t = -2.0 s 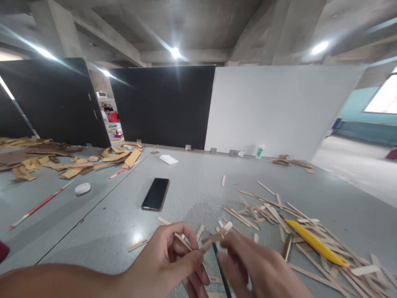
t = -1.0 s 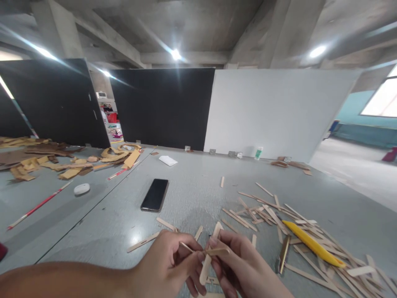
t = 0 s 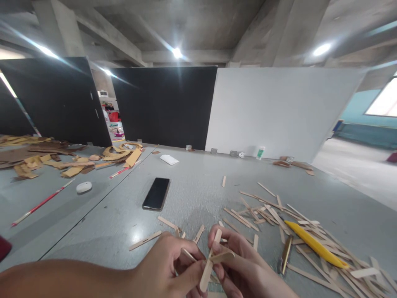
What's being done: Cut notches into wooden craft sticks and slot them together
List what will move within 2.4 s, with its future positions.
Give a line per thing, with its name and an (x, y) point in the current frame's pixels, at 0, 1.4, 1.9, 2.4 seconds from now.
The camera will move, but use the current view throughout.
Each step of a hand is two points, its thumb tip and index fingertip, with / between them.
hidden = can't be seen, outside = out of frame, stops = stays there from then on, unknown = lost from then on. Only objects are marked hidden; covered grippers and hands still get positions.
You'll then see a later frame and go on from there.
slotted craft stick assembly: (210, 260) (134, 177) stops
slotted craft stick assembly: hidden (180, 245) (189, 229) (194, 220)
notched wooden craft stick: (199, 234) (199, 234) (199, 234) (207, 210)
short craft stick piece: hidden (211, 246) (264, 287) (264, 287)
left hand: (219, 269)/(218, 279) (148, 178)/(147, 171) (186, 259)/(190, 261) (189, 238)/(203, 217)
right hand: (206, 243)/(209, 246) (218, 241)/(225, 253) unknown

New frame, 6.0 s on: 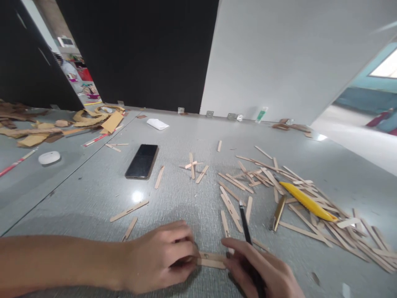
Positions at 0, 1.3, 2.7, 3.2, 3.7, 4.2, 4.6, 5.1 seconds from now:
black craft knife: (249, 244) (268, 272) (260, 271) (259, 271) (264, 274) (263, 275) stops
wooden craft stick: (211, 263) (204, 260) stops
left hand: (196, 263)/(204, 265) outside/(205, 261) outside/(205, 261) outside/(204, 261) (187, 297)/(205, 260) (185, 295)/(205, 260) outside/(204, 262) (186, 294)/(204, 261)
right hand: (231, 257)/(222, 239) (207, 250)/(217, 266) (208, 244)/(230, 266) (208, 246)/(232, 266) (210, 245)/(233, 268) (209, 245)/(233, 269) (208, 245)/(233, 267) (208, 249)/(233, 269)

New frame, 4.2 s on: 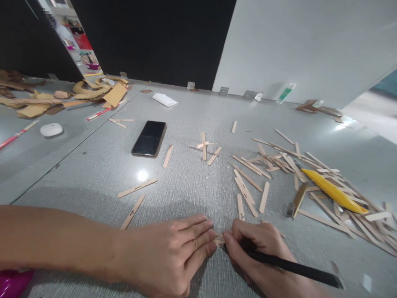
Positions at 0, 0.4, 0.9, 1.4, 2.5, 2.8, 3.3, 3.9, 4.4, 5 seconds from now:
black craft knife: (290, 267) (290, 268) (288, 268) (288, 261) (287, 258) stops
right hand: (223, 229)/(251, 255) (222, 229)/(251, 253) (222, 232)/(252, 256) (223, 228)/(249, 256) (221, 232)/(248, 258) (222, 229)/(248, 257) (221, 230)/(245, 259) (220, 231)/(246, 259) (220, 231)/(247, 258) (217, 233)/(243, 260)

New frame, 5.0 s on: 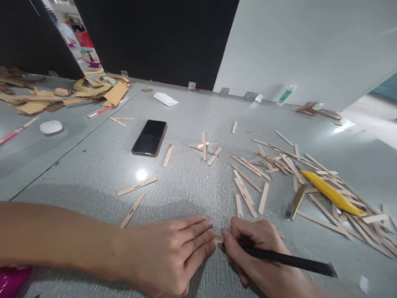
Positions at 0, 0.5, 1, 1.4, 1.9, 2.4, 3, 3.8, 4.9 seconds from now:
black craft knife: (284, 259) (283, 257) (280, 256) (280, 256) (280, 256) (280, 255) (279, 255) (277, 253) (279, 256)

